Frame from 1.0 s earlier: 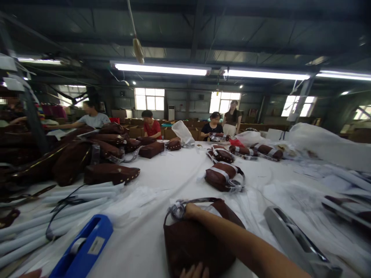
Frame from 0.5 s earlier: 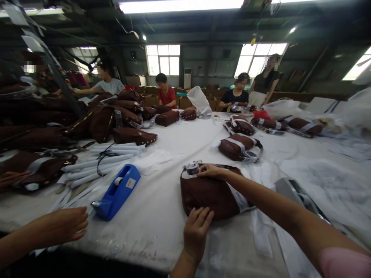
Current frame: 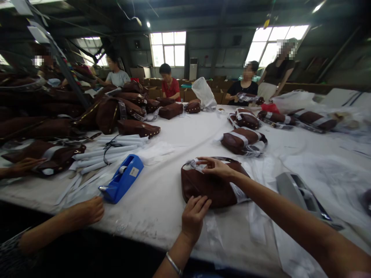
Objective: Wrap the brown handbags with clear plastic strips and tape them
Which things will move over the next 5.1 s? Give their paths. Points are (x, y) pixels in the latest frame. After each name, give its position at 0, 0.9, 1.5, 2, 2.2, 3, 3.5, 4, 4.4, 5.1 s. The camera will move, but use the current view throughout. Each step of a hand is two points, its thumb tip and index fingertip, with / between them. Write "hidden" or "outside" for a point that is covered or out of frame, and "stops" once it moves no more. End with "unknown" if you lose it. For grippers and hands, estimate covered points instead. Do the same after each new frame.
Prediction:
brown leather handbag: (213, 184) (213, 184) (219, 183) stops
clear plastic strip: (197, 165) (197, 164) (202, 182) (204, 184) (205, 184) (205, 183) (206, 183) (205, 185) (205, 183) (206, 187)
left hand: (203, 206)/(211, 200) (203, 206)/(211, 200) (198, 207)/(205, 199) (202, 208)/(211, 200) (202, 208)/(211, 200) (202, 208)/(209, 198) (202, 207)/(209, 197) (201, 208)/(209, 197) (206, 213)/(210, 199) (206, 210)/(209, 199)
right hand: (204, 172)/(199, 159) (192, 160)/(195, 159) (211, 197)/(203, 196) (230, 267)/(217, 233) (228, 270)/(215, 242) (216, 216)/(212, 207) (213, 205)/(210, 205) (215, 222)/(212, 223) (210, 214)/(209, 215) (226, 238)/(211, 224)

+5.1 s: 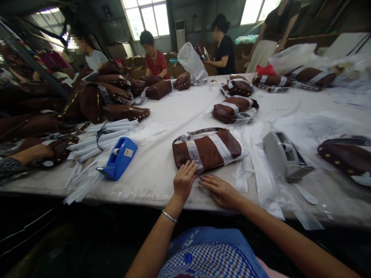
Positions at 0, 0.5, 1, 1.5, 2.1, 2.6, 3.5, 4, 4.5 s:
piece of clear tape: hidden hidden hidden hidden hidden hidden hidden (308, 176) (291, 168)
right hand: (214, 192)/(200, 183) (211, 190)/(201, 190) (211, 191)/(201, 190) (202, 166)/(196, 166) (197, 159)/(197, 160) (213, 154)/(211, 151) (326, 160)/(321, 161) (311, 176)/(308, 179) (300, 177)/(284, 173)

